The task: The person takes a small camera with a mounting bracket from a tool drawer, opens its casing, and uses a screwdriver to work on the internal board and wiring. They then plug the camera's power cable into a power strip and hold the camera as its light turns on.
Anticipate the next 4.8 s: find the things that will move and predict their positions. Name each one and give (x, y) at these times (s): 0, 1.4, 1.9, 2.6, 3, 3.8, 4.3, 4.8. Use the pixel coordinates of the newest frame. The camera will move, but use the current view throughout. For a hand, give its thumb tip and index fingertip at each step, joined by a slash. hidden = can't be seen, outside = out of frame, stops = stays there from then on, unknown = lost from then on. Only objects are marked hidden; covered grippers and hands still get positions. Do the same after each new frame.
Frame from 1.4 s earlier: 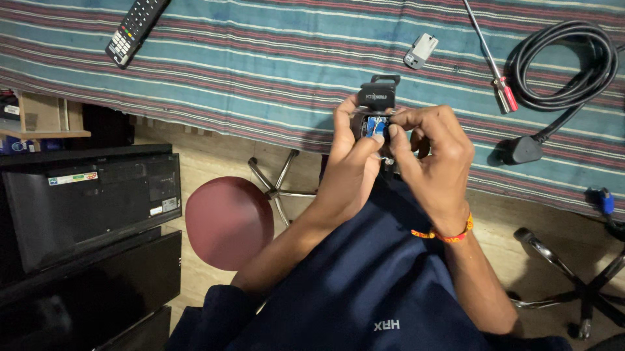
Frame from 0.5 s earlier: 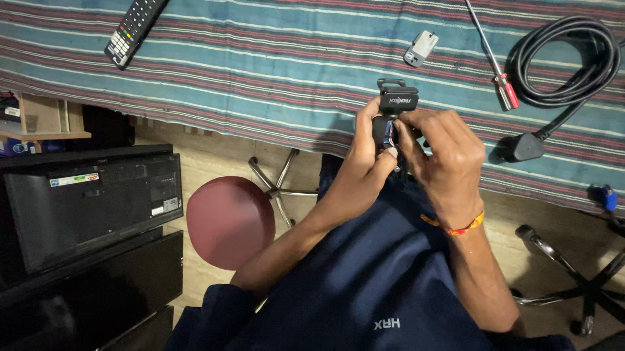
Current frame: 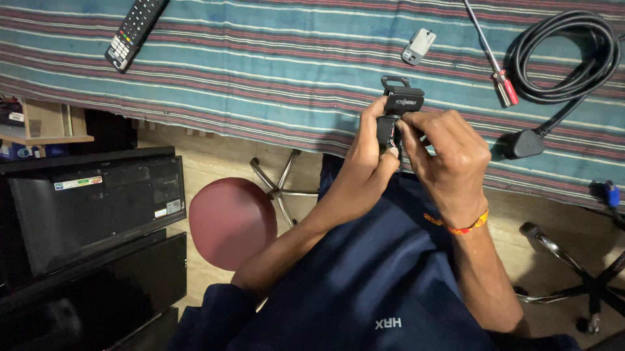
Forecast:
small black webcam with mounting bracket: (394, 118) (391, 111) (385, 115) (390, 126) (388, 126) (388, 127) (388, 124) (386, 130)
left hand: (391, 151)/(386, 95) (392, 137)/(389, 86) (372, 141)/(388, 94) (380, 151)/(392, 103) (375, 153)/(388, 103) (376, 154)/(390, 106) stops
right hand: (401, 126)/(410, 119) (409, 116)/(413, 112) (429, 113)/(429, 105) (431, 116)/(433, 109) (430, 117)/(429, 110) (428, 116)/(430, 110) (416, 138)/(419, 127) (402, 154)/(404, 136)

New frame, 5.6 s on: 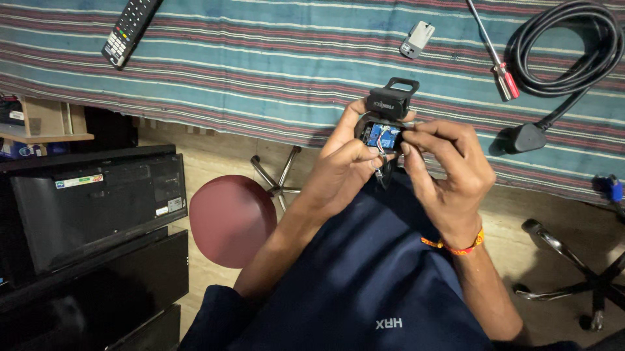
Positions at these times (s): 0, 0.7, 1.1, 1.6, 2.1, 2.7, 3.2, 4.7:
small black webcam with mounting bracket: (384, 124) (386, 124) (391, 125) (389, 122) (383, 117) (383, 120) (382, 120) (400, 127)
left hand: (375, 152)/(381, 102) (381, 153)/(384, 109) (383, 155)/(389, 102) (383, 149)/(388, 101) (370, 143)/(383, 95) (380, 124)/(385, 101) (379, 134)/(383, 97) (394, 152)/(396, 106)
right hand: (406, 142)/(410, 134) (399, 144)/(404, 130) (402, 142)/(414, 136) (402, 139)/(410, 132) (416, 134)/(423, 130) (415, 138)/(421, 137) (412, 136)/(419, 132) (404, 140)/(414, 134)

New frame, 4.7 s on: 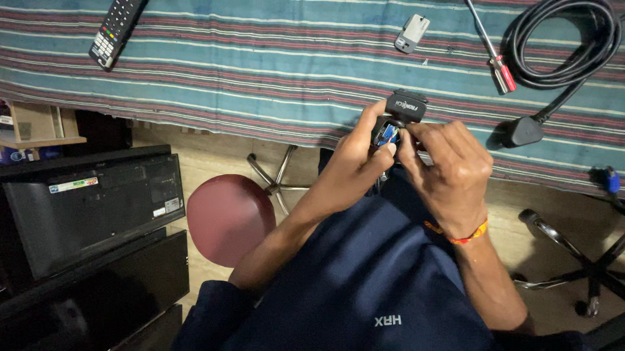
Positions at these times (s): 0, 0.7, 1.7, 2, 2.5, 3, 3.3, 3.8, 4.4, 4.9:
small black webcam with mounting bracket: (396, 123) (338, 109) (284, 200) (289, 217) (291, 233) (318, 211) (341, 165) (382, 117) (382, 109) (388, 116)
wooden tool drawer with pink lining: hidden hidden (424, 180) (418, 192) (423, 187) (423, 187) (423, 187) hidden hidden hidden
long metal tweezers: hidden hidden hidden hidden hidden (530, 208) (517, 164) (485, 160) (464, 175) (456, 177)
left hand: (391, 149)/(392, 102) (336, 126)/(339, 89) (284, 217)/(288, 182) (287, 233)/(292, 201) (289, 246)/(292, 219) (315, 220)/(319, 196) (341, 176)/(342, 148) (383, 136)/(386, 97) (376, 127)/(389, 88) (381, 136)/(391, 97)
right hand: (401, 136)/(410, 130) (453, 136)/(453, 133) (388, 209)/(391, 200) (432, 215)/(434, 212) (463, 176)/(473, 177) (555, 221)/(553, 209) (492, 173)/(516, 157) (437, 144)/(457, 137) (426, 148)/(445, 143) (416, 149)/(428, 142)

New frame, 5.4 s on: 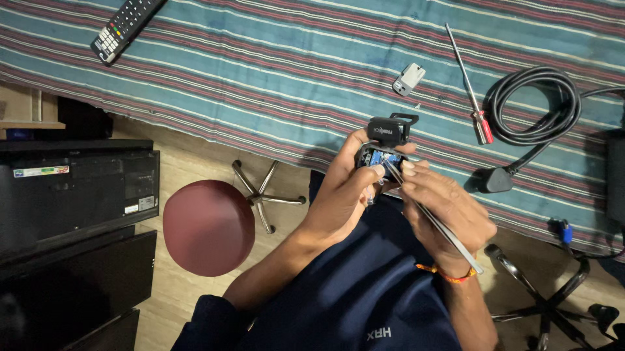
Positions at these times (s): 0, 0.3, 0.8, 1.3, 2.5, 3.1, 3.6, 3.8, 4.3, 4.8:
small black webcam with mounting bracket: (384, 152) (383, 151) (384, 144) stops
long metal tweezers: (435, 218) (428, 220) (418, 216) (416, 211) (444, 193) (484, 178) (454, 195) (452, 195) (432, 205) (422, 184)
left hand: (381, 170)/(390, 139) (377, 166)/(388, 134) (383, 162)/(391, 132) (384, 154)/(390, 130) (384, 156)/(386, 126) (384, 150)/(395, 124) (384, 156)/(391, 123) (384, 155)/(390, 126) (384, 153)/(389, 126) (385, 155)/(394, 130)
right hand: (401, 185)/(409, 181) (398, 186)/(402, 183) (390, 181)/(395, 182) (387, 176)/(394, 175) (409, 170)/(420, 163) (461, 170)/(461, 162) (418, 174)/(433, 170) (417, 174)/(430, 168) (401, 174)/(413, 175) (406, 169)/(412, 174)

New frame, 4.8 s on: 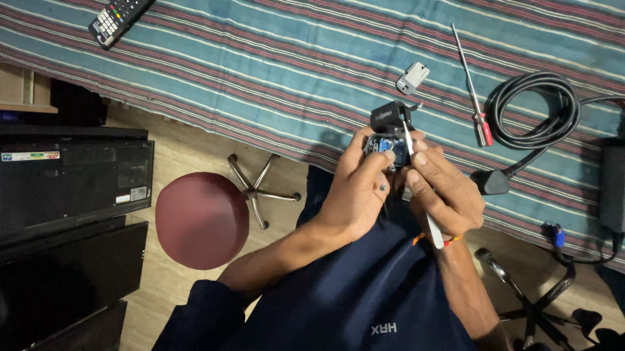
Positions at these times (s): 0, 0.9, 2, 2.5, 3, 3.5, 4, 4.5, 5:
small black webcam with mounting bracket: (388, 140) (385, 131) (381, 124) (383, 125) (385, 127) (384, 127) (387, 130) (389, 134) (391, 136)
long metal tweezers: (421, 183) (430, 195) (446, 178) (481, 159) (502, 169) (517, 165) (506, 174) (466, 195) (447, 208)
left hand: (385, 152)/(395, 128) (384, 144)/(390, 117) (381, 140)/(383, 112) (380, 140)/(387, 107) (383, 143)/(393, 108) (355, 116)/(391, 106) (362, 118)/(393, 110) (389, 145)/(396, 115) (391, 150)/(397, 119)
right hand: (405, 167)/(412, 173) (402, 163)/(412, 159) (427, 158)/(439, 156) (463, 140)/(468, 131) (499, 149)/(495, 134) (528, 157)/(502, 135) (500, 161)/(484, 147) (429, 170)/(443, 167) (407, 179)/(426, 170)

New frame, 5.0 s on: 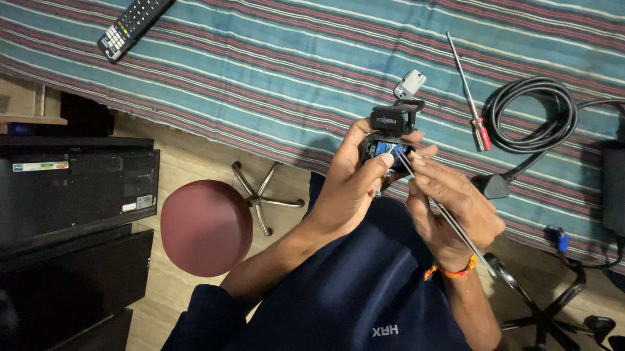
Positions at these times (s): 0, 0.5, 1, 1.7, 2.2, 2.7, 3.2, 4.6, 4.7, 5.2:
long metal tweezers: (445, 213) (459, 220) (446, 214) (427, 215) (444, 210) (458, 205) (483, 220) (439, 209) stops
left hand: (389, 156)/(394, 125) (393, 157)/(398, 130) (390, 159)/(391, 132) (392, 157)/(395, 130) (392, 156)/(393, 127) (395, 158)/(398, 132) (389, 151)/(391, 127) (373, 144)/(392, 124) stops
right hand: (405, 185)/(424, 175) (415, 186)/(438, 182) (405, 177)/(431, 177) (395, 177)/(415, 179) (408, 176)/(433, 175) (437, 171)/(448, 174) (461, 177)/(469, 176) (408, 178)/(419, 170) stops

